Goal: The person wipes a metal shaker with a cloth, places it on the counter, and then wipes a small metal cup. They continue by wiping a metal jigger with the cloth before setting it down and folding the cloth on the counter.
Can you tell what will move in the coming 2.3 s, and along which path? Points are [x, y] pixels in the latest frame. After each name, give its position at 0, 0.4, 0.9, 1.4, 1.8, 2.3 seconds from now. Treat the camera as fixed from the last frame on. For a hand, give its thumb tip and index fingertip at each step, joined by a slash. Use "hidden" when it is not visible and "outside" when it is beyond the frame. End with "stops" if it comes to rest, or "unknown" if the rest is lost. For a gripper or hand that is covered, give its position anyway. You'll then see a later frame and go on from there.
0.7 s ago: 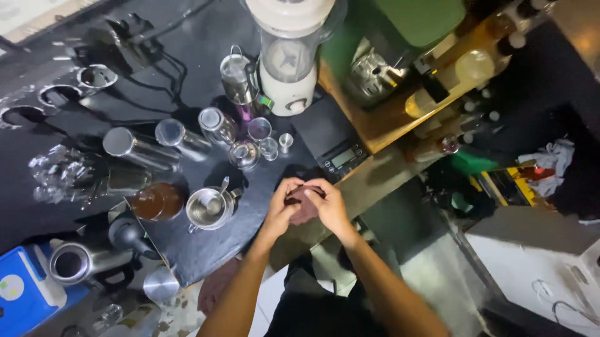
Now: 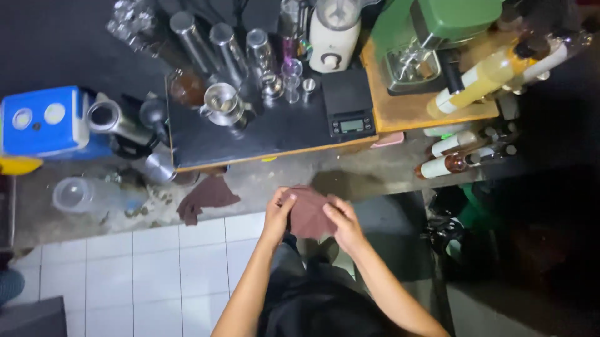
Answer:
brown cloth: [310, 213] [314, 218] [288, 139] [278, 119] [277, 127] [282, 136]
left hand: [293, 196]/[296, 192] [284, 213]/[278, 211] [246, 156]/[233, 141] [266, 156]/[253, 135] [271, 150]/[261, 129] [290, 163]/[272, 139]
right hand: [328, 206]/[324, 195] [333, 218]/[332, 208] [339, 134]/[342, 125] [291, 143]/[296, 125] [273, 148]/[274, 124] [290, 153]/[286, 139]

